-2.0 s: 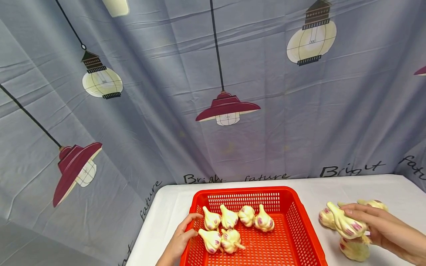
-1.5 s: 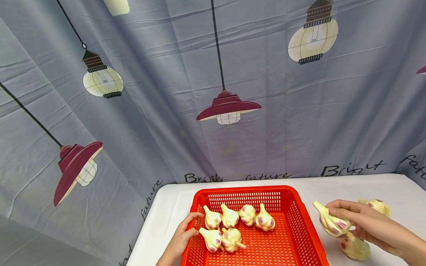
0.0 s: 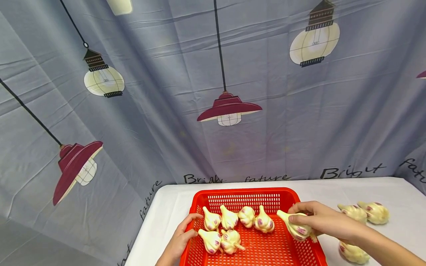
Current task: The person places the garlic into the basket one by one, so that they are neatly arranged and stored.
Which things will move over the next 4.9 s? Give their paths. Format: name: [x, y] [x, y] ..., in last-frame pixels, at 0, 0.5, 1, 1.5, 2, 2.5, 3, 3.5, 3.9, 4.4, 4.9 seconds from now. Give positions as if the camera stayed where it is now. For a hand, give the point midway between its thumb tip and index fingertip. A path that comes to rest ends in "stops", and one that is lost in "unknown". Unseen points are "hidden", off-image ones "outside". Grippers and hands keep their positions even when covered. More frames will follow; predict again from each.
garlic bulb with purple streaks: [298, 227] [282, 230] [276, 229] [264, 231] [259, 245] [256, 245] [251, 245] [252, 244] stops
right hand: [294, 218] [278, 224] [272, 224] [261, 229] [255, 237] [255, 237] [249, 235] [247, 234] [248, 231] [253, 227] [253, 221]

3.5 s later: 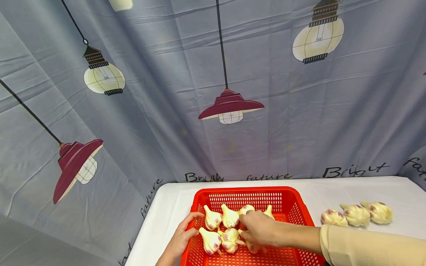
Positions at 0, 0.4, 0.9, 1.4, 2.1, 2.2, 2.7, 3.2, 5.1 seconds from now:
right hand: [248, 233] [249, 231] [255, 227] [255, 220] [270, 206] [271, 206] [283, 195] [310, 202] unknown

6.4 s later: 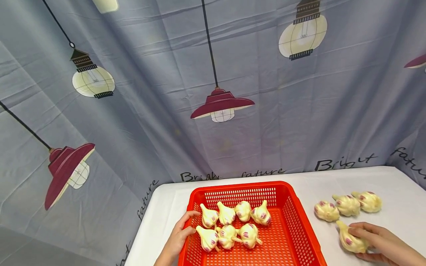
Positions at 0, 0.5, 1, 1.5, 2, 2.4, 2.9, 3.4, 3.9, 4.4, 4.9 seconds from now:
garlic bulb with purple streaks: [353, 239] [348, 226] [337, 220] [322, 213] [305, 210] [294, 213] [278, 218] [274, 226] [270, 230] [268, 234] [272, 236]
right hand: [355, 231] [350, 216] [337, 209] [320, 204] [303, 206] [291, 210] [277, 218] [273, 227] [270, 233] [268, 238] [269, 236]

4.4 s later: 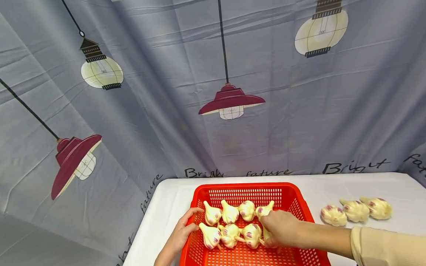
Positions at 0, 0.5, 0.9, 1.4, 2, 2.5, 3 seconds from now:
garlic bulb with purple streaks: [272, 236] [277, 238] [281, 242] stops
right hand: [272, 240] [274, 238] [276, 234] [275, 224] [282, 212] [303, 201] [333, 197]

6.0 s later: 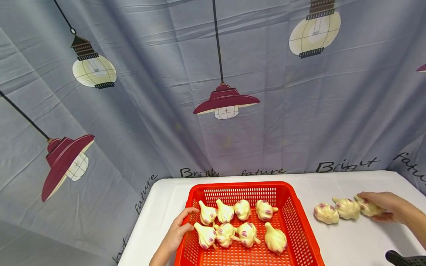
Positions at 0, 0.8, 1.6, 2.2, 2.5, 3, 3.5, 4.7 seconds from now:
garlic bulb with purple streaks: hidden hidden [359, 199] [331, 194] [313, 197] [285, 208] [260, 225] [223, 257]

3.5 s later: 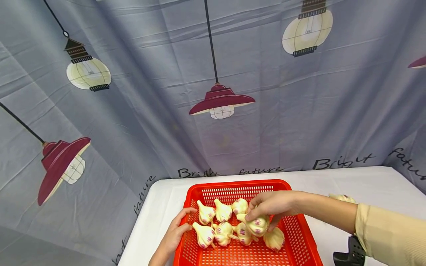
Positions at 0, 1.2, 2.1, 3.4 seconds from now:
garlic bulb with purple streaks: [256, 223] [221, 256] [212, 256] [213, 256]
right hand: [254, 218] [217, 255] [210, 260] [226, 216]

